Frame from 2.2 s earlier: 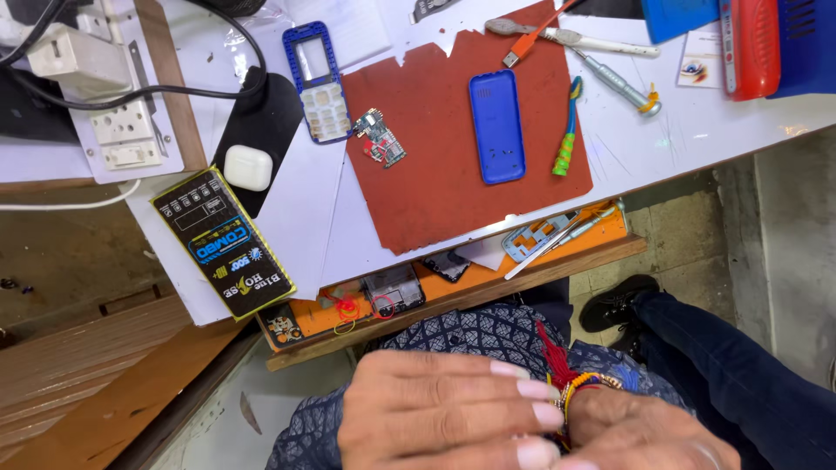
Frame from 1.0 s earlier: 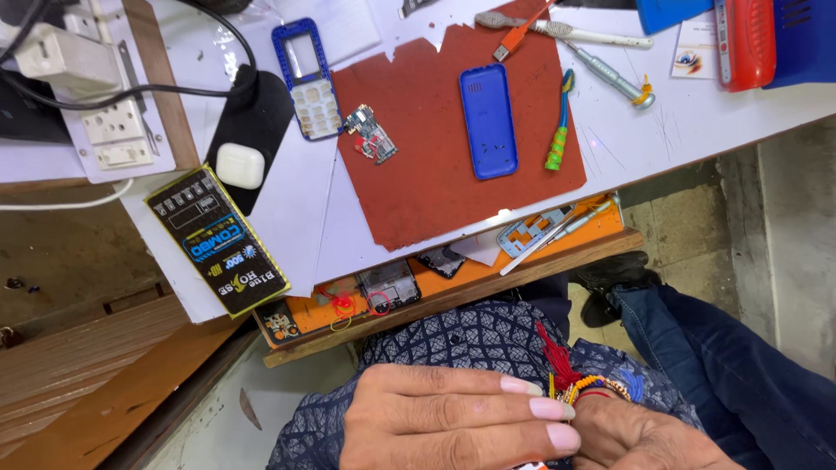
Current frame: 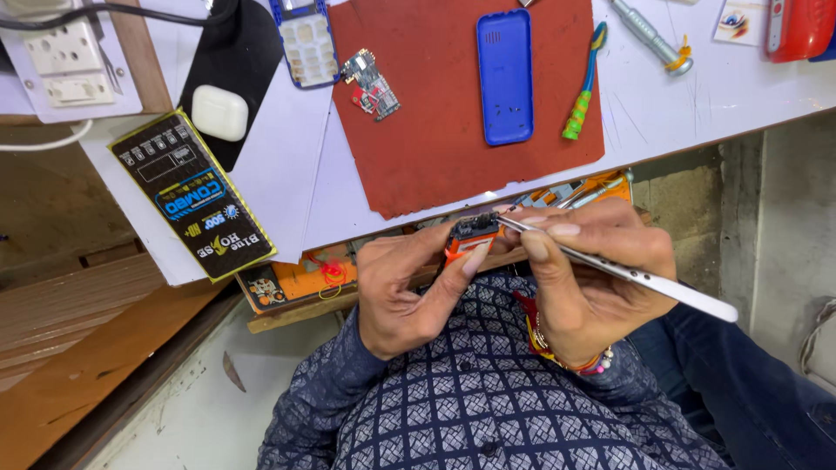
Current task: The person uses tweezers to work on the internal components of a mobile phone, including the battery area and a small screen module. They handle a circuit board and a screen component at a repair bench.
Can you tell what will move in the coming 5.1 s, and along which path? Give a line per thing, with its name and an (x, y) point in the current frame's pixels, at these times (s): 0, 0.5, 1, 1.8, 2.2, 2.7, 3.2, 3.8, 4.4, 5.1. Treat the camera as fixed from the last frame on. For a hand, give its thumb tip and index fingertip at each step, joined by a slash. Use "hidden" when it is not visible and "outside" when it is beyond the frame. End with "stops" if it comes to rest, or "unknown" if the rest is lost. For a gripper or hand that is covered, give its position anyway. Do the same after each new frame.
perforated metal tweezers: (617, 269) (612, 260) (612, 261) (608, 271) (604, 277) (601, 286) (596, 293) (597, 294) (590, 291) (586, 291)
left hand: (473, 256)/(480, 218) (469, 252)/(471, 210) (475, 249)/(471, 211) (483, 247)/(471, 208) (484, 249)/(471, 207) (488, 251)/(475, 210) (490, 251)/(474, 210) (491, 247)/(476, 205) (486, 245)/(472, 204) (484, 246)/(469, 204)
right hand: (539, 230)/(578, 229) (533, 222)/(574, 224) (533, 225)/(577, 230) (535, 233)/(583, 230) (533, 236)/(580, 234) (530, 242)/(577, 237) (531, 244)/(569, 241) (529, 250)/(565, 236) (523, 251)/(556, 237) (517, 250)/(548, 234)

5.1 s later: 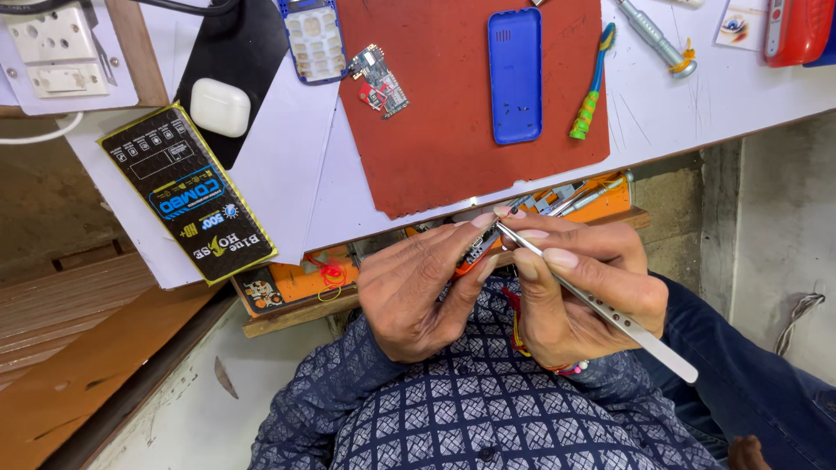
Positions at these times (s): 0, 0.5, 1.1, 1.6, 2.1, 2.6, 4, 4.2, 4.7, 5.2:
opened phone with orange battery: (477, 251) (478, 249) (477, 249) (474, 250) (464, 238) (460, 239) stops
perforated metal tweezers: (596, 302) (599, 300) (602, 299) (609, 298) (614, 267) (605, 260) (602, 263) (603, 261) (598, 269) (595, 282)
left hand: (492, 255)/(480, 213) (492, 255)/(481, 215) (489, 256)/(479, 215) (487, 259)/(480, 216) (471, 252)/(473, 225) (467, 252)/(476, 220) (467, 249)/(468, 216) (465, 249)/(471, 219) (466, 250)/(462, 212) (463, 258)/(464, 220)
right hand: (526, 260)/(559, 245) (528, 256)/(563, 243) (531, 258)/(570, 247) (533, 256)/(581, 245) (565, 258)/(583, 234) (559, 238)/(581, 235) (558, 244)/(586, 227) (564, 242)/(587, 228) (554, 251)/(582, 232) (534, 262)/(567, 244)

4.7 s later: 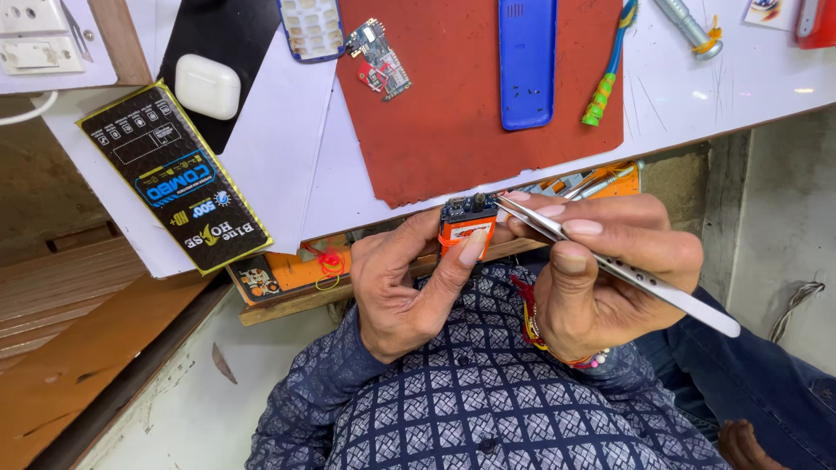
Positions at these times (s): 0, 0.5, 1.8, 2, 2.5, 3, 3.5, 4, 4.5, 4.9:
opened phone with orange battery: (466, 228) (465, 234) (473, 235) (472, 233) (470, 242) (473, 254) (470, 245) (465, 234) stops
perforated metal tweezers: (617, 265) (613, 279) (602, 208) (595, 217) (583, 254) (591, 272) (636, 254) (639, 260) (633, 263) (623, 265)
left hand: (473, 242)/(470, 201) (470, 250)/(471, 210) (479, 250)/(487, 212) (477, 246)/(484, 209) (471, 255)/(472, 219) (480, 267)/(477, 226) (474, 260)/(482, 229) (469, 243)/(479, 214) (476, 243)/(463, 201) (477, 249)/(467, 208)
right hand: (569, 245)/(599, 224) (547, 256)/(583, 238) (540, 205)/(577, 181) (519, 203)/(561, 193) (508, 231)/(551, 231) (524, 244)/(555, 259) (600, 254)/(611, 213) (576, 246)/(589, 220) (565, 241)/(599, 224) (555, 240)/(588, 224)

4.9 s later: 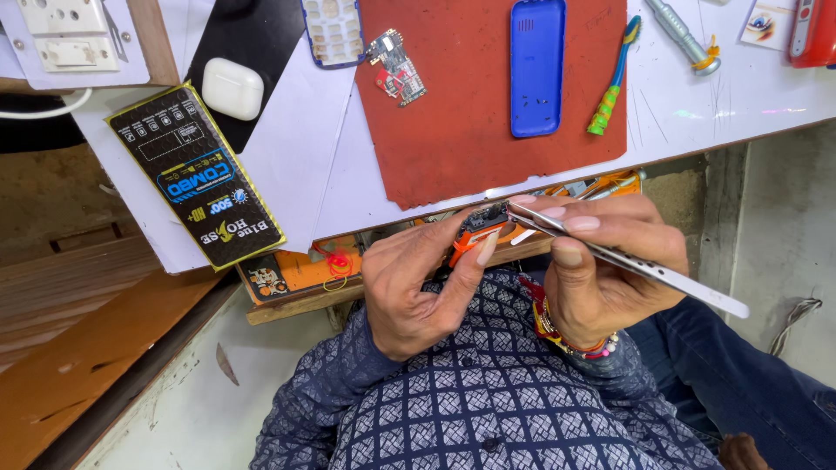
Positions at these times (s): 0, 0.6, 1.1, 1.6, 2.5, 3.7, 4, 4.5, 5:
opened phone with orange battery: (478, 235) (478, 237) (478, 237) (471, 228) (469, 210) (474, 224) (478, 233) stops
perforated metal tweezers: (627, 260) (616, 274) (617, 275) (649, 234) (620, 214) (628, 218) (628, 222) (583, 213) (578, 206)
left hand: (486, 246)/(478, 206) (487, 246)/(481, 208) (490, 245)/(483, 210) (475, 233)/(473, 202) (474, 218)/(486, 190) (478, 235)/(483, 201) (481, 243)/(490, 210) (487, 250)/(485, 210) (487, 245)/(488, 206)
right hand: (563, 236)/(594, 221) (551, 247)/(585, 230) (553, 250)/(585, 232) (592, 218)/(614, 206) (562, 201)/(582, 193) (581, 203)/(589, 198) (577, 198)/(574, 167) (531, 210)/(551, 193) (529, 207)/(546, 190)

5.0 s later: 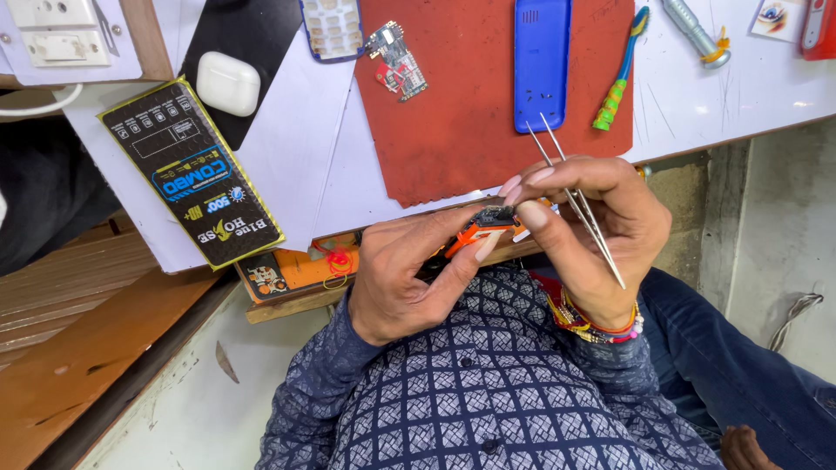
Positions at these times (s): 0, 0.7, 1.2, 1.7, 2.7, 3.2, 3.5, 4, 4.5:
opened phone with orange battery: (479, 234) (467, 227) (470, 228) (469, 235) (462, 235) (464, 239) stops
perforated metal tweezers: (580, 202) (657, 204) (663, 204) (651, 212) (631, 238) (631, 251) (631, 257) stops
left hand: (486, 243)/(486, 202) (472, 235)/(482, 205) (476, 240)/(490, 215) (467, 244)/(492, 217) (466, 248)/(480, 229) (469, 250)/(484, 225) (467, 251)/(482, 223) stops
right hand: (529, 203)/(547, 185) (631, 203)/(587, 162) (583, 212)/(600, 188) (578, 220)/(587, 200) (546, 224)/(561, 210) (542, 232)/(555, 219) (534, 231)/(552, 218) (530, 229)/(550, 216) (532, 234)/(545, 221)

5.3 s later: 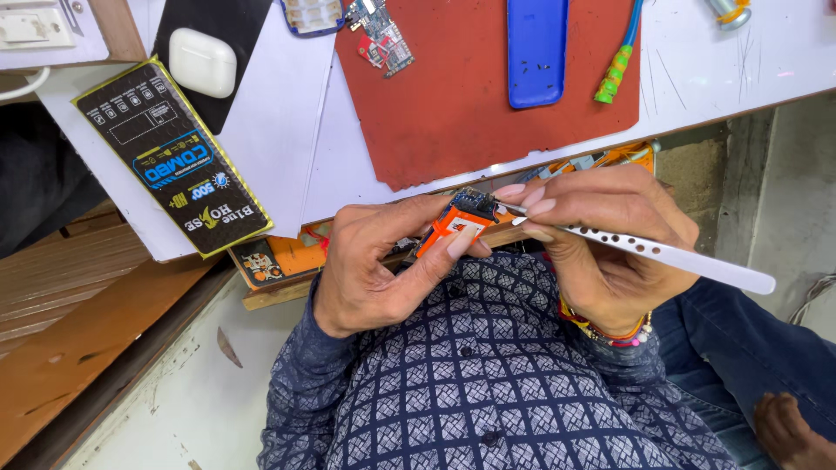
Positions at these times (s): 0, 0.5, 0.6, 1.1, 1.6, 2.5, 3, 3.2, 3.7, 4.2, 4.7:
left hand: (466, 238)/(480, 198) (463, 237)/(479, 202) (464, 239)/(481, 201) (461, 239)/(478, 200) (464, 241)/(478, 208) stops

